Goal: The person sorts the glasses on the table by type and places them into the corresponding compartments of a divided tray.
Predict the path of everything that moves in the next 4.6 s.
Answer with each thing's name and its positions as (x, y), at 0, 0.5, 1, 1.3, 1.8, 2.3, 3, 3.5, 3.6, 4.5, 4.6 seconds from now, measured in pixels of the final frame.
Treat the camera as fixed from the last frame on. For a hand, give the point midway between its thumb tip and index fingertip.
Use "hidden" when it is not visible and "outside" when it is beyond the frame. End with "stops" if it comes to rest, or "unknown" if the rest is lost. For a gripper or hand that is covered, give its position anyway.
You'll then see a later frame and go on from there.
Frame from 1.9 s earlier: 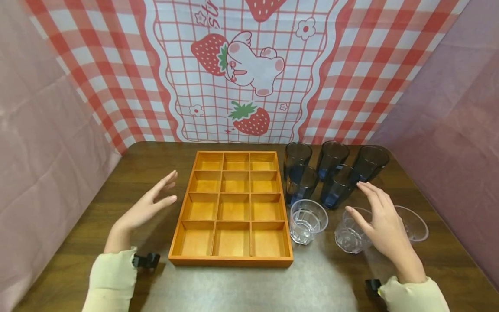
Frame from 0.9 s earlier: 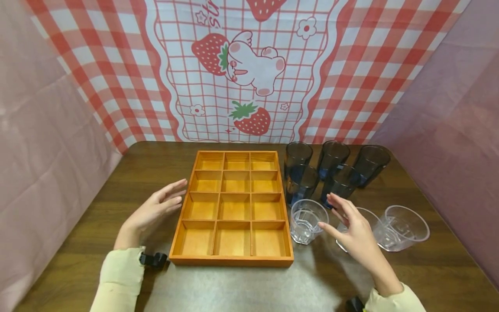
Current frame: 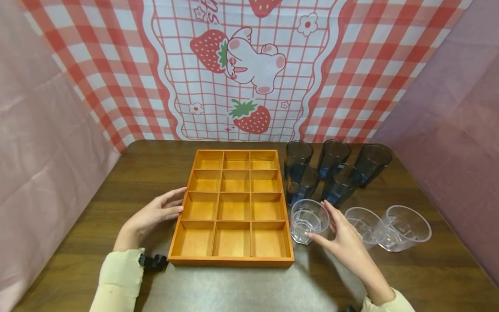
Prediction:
clear faceted glass: (309, 221) (309, 221) (310, 220) (310, 220) (312, 212) (300, 205) (285, 197) (266, 192) (261, 191) (227, 185) (223, 184)
right hand: (322, 216) (320, 219) (321, 219) (322, 217) (324, 211) (312, 204) (296, 195) (277, 189) (272, 188) (237, 181) (233, 179)

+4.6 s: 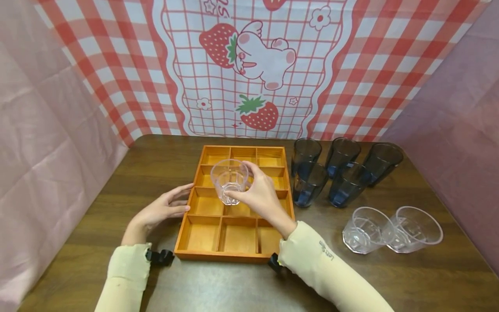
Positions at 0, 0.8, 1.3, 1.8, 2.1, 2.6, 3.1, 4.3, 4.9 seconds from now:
clear faceted glass: (230, 181) (217, 168) (215, 166) (213, 166) (214, 168) stops
right hand: (240, 176) (227, 161) (225, 161) (223, 160) (223, 162) (222, 168) (223, 168) (250, 170) (271, 182)

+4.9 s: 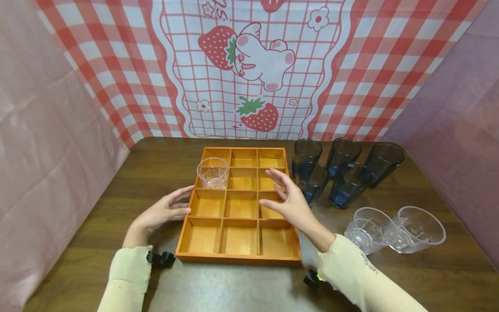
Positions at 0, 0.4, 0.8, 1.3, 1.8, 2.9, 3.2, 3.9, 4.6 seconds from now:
right hand: (271, 183) (287, 192) (308, 199) (334, 200) (362, 204) (398, 216) (401, 222) (406, 237) (388, 237)

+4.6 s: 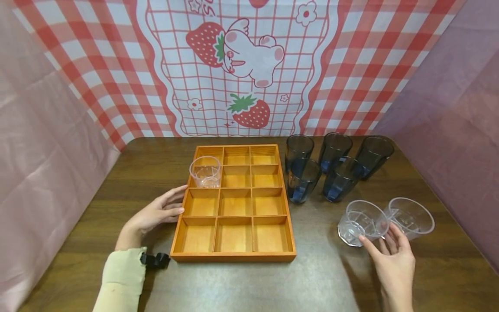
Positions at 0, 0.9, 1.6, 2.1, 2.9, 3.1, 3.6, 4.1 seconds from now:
clear faceted glass: (363, 223) (360, 220) (342, 209) (326, 210) (289, 203) (280, 199) (259, 184) (247, 169)
right hand: (380, 229) (369, 221) (353, 210) (337, 211) (300, 203) (290, 199) (270, 181) (257, 165)

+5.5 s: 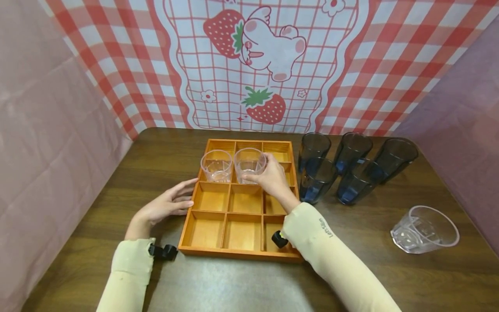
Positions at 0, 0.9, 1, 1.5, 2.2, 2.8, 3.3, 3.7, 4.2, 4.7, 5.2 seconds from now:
right hand: (259, 164) (261, 166) (261, 166) (266, 167) (277, 175) (297, 186) (317, 195) (348, 201) (376, 203) (414, 208) (447, 219)

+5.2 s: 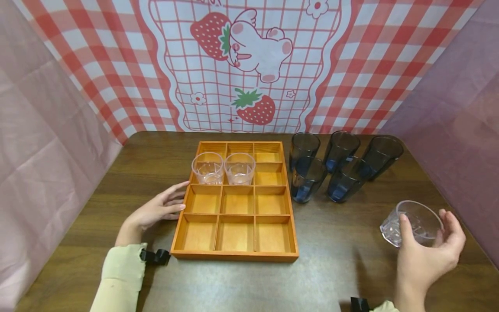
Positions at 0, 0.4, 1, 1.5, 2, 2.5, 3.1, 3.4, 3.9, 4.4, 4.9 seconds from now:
clear faceted glass: (412, 224) (412, 224) (407, 221) (402, 218) (379, 210) (350, 205) (323, 204) (307, 201) (290, 191) (280, 183) (273, 175)

